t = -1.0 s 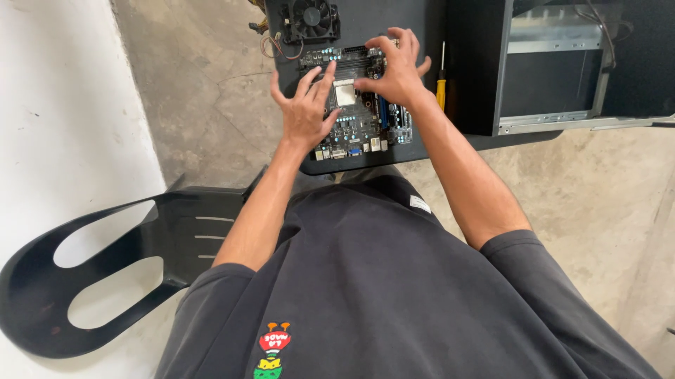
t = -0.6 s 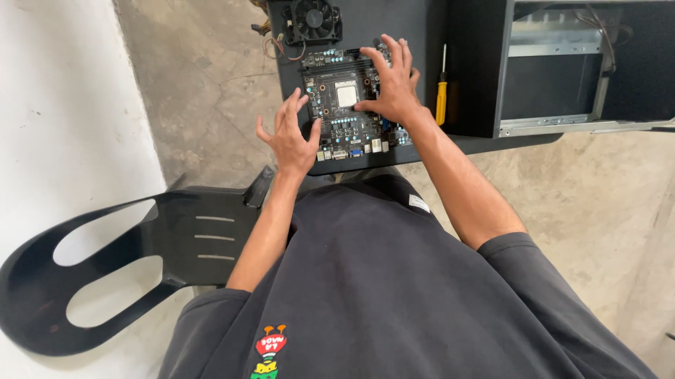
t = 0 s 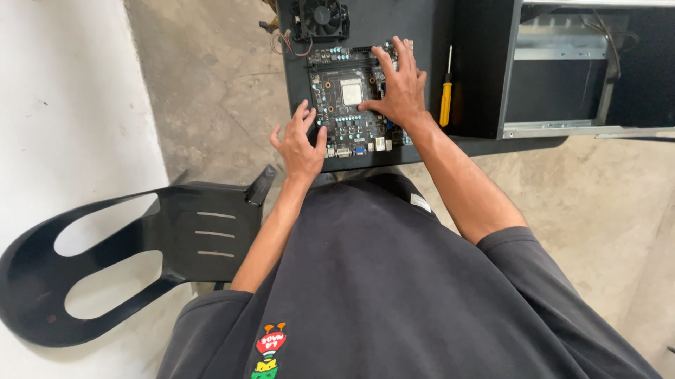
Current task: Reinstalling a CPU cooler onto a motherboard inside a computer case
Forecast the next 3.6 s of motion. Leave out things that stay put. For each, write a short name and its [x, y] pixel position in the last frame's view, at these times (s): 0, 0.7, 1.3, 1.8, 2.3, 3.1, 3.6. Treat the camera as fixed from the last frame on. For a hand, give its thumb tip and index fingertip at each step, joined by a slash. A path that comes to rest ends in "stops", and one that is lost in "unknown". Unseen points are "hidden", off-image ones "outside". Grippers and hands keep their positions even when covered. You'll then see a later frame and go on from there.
black CPU cooler with fan: [321, 17] [321, 17] [321, 17] [331, 26] [345, 62] [356, 90] [359, 91]
left hand: [325, 125]/[307, 103] [323, 129]/[311, 104] [288, 25]/[278, 10] [319, 20]/[303, 24] [331, 57]/[316, 56] [344, 87]/[328, 76] [330, 83]/[333, 84]
right hand: [357, 110]/[374, 49] [365, 106]/[372, 52] [358, 29]/[361, 16] [342, 17]/[359, 4] [358, 55]/[376, 41] [367, 85]/[381, 65] [375, 86]/[384, 67]

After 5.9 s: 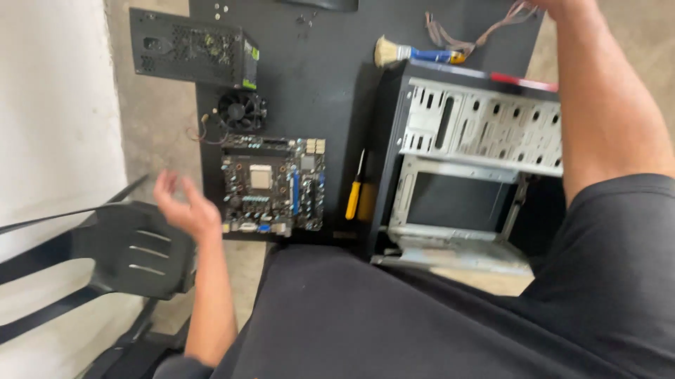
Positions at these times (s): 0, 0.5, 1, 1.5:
dark cooler backplate: hidden hidden [553, 27] [303, 209]
left hand: [184, 179]/[162, 173] [231, 280]/[221, 279] [196, 224]/[190, 214] [215, 198]/[216, 188]

